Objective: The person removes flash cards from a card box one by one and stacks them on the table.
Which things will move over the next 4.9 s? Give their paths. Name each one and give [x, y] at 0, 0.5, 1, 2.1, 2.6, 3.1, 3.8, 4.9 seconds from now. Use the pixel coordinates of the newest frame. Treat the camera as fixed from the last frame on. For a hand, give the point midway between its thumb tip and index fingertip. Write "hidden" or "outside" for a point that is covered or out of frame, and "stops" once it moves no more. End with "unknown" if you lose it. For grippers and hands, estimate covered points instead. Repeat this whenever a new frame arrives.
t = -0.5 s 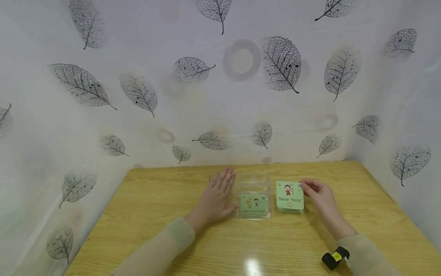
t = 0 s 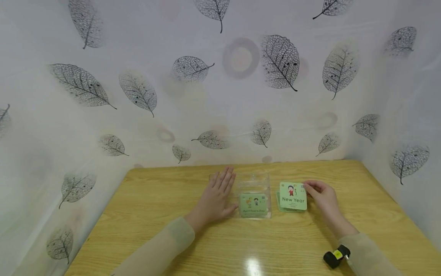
right hand: [305, 184] [301, 184] [300, 185] [300, 186] [301, 184] [301, 184] [298, 182] [287, 180]

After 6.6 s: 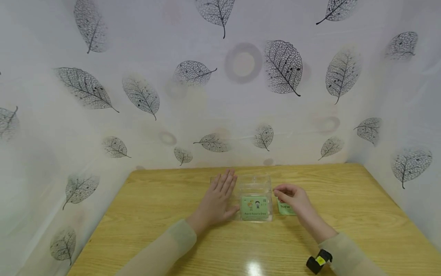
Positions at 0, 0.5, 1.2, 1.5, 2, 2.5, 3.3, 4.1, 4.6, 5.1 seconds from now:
right hand: [274, 192] [270, 195] [268, 196] stops

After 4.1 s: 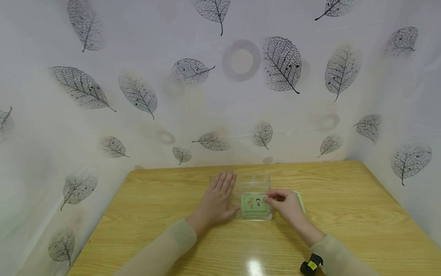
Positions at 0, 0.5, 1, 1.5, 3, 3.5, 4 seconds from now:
green April Fool's Day flash card: [255, 205] [256, 205] [256, 205] [256, 204] [261, 197] [266, 196] [269, 195]
right hand: [265, 198] [266, 197] [266, 197] [267, 196] [272, 187] [275, 186] [279, 185]

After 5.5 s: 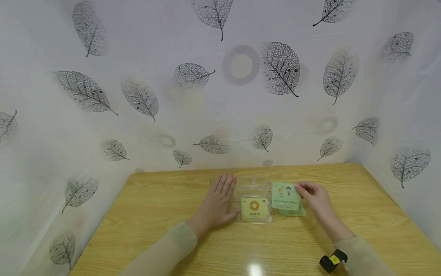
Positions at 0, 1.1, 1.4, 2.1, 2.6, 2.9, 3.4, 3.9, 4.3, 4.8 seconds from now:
green April Fool's Day flash card: [286, 196] [291, 200] [291, 201] [290, 202] [291, 203] [290, 206] stops

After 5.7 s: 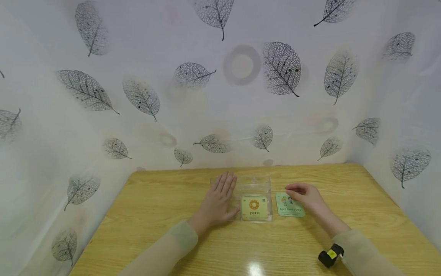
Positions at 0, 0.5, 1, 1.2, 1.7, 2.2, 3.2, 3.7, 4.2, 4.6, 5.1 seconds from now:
right hand: [286, 191] [282, 190] [278, 192] [276, 192] [273, 195] [271, 197] [268, 199] stops

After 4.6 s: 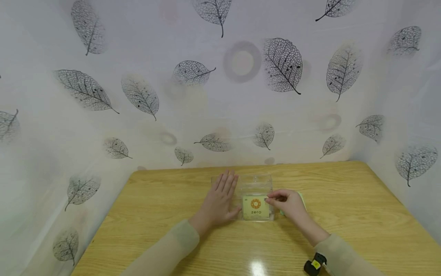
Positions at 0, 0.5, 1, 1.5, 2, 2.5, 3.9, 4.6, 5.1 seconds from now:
yellow zero flash card: [256, 207] [256, 207] [256, 207] [257, 206] [259, 205] [260, 202] [267, 195] [273, 197] [277, 197]
right hand: [267, 200] [267, 199] [267, 199] [268, 198] [269, 197] [270, 193] [278, 185] [283, 185] [287, 185]

